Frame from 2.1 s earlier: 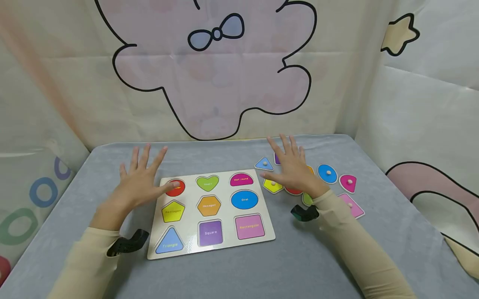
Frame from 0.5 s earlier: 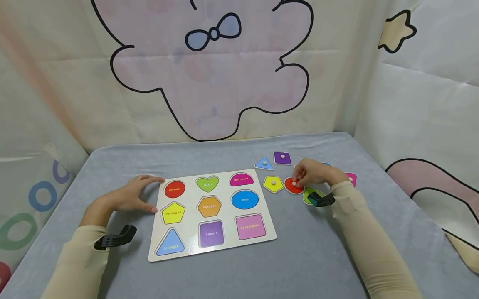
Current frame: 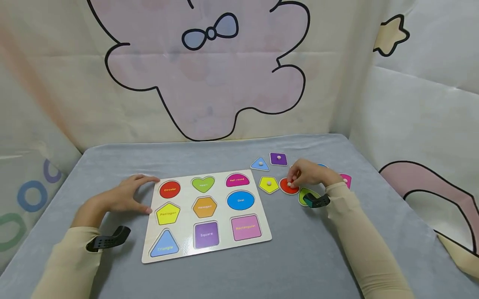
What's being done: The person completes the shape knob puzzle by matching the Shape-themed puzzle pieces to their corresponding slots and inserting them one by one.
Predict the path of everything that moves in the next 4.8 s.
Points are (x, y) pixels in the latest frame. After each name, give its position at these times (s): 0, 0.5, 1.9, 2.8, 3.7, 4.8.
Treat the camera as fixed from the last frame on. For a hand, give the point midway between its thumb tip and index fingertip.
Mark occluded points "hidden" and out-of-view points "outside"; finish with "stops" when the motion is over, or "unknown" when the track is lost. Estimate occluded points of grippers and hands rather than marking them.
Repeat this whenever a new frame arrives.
red circle puzzle piece: (290, 186) (286, 174) (224, 170) (191, 176) (171, 181) (168, 188)
right hand: (294, 185) (290, 174) (228, 170) (194, 177) (174, 182) (170, 188)

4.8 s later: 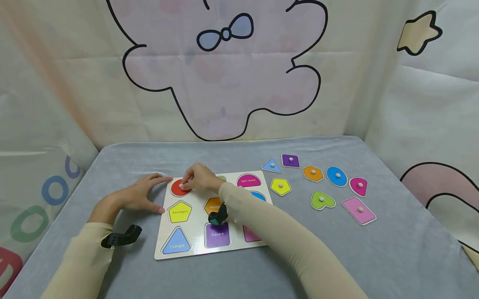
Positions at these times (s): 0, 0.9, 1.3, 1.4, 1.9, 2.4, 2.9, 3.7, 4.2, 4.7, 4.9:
right hand: (183, 188) (183, 189) (183, 188) (183, 186) (188, 183) (201, 183) (222, 184) (278, 187) (309, 196) (325, 197) (327, 199)

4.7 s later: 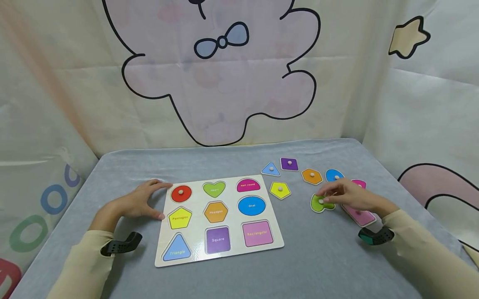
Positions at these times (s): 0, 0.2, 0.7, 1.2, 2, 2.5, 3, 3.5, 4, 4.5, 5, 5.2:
green heart puzzle piece: (323, 203) (322, 203) (322, 203) (321, 201) (313, 191) (305, 186) (293, 181) (280, 181) (270, 181) (258, 180) (248, 178) (245, 177)
right hand: (325, 200) (327, 202) (325, 204) (324, 202) (318, 191) (310, 188) (299, 183) (288, 181) (277, 182) (265, 180) (254, 177) (251, 176)

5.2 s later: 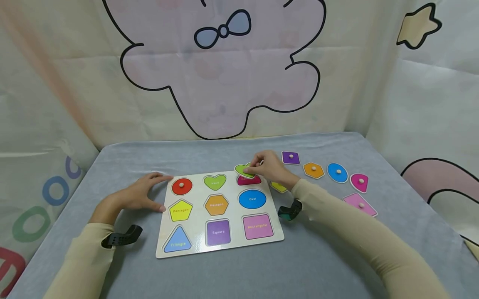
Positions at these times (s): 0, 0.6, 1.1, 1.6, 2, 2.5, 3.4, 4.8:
green heart puzzle piece: (245, 171) (231, 173) (220, 177) (214, 181) stops
right hand: (251, 170) (236, 173) (225, 177) (219, 182) (219, 182) (218, 185) (217, 184) (234, 173)

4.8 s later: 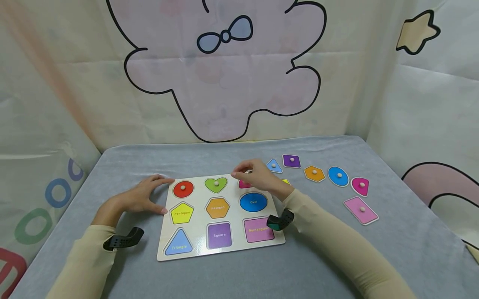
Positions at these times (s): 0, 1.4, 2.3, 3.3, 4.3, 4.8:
magenta semicircle puzzle piece: (360, 186) (360, 186) (360, 186) (361, 186) (360, 178) (340, 166)
right hand: (235, 175) (298, 160) (355, 167) (367, 186) (367, 179) (347, 168)

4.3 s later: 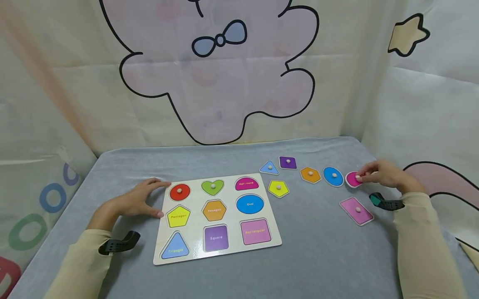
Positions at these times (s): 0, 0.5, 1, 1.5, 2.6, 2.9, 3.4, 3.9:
magenta semicircle puzzle piece: (354, 179) (334, 167) (320, 168) (317, 165) (315, 162) (305, 163) (280, 167) (262, 172)
right hand: (362, 179) (342, 169) (328, 170) (327, 167) (323, 165) (314, 166) (289, 169) (270, 174)

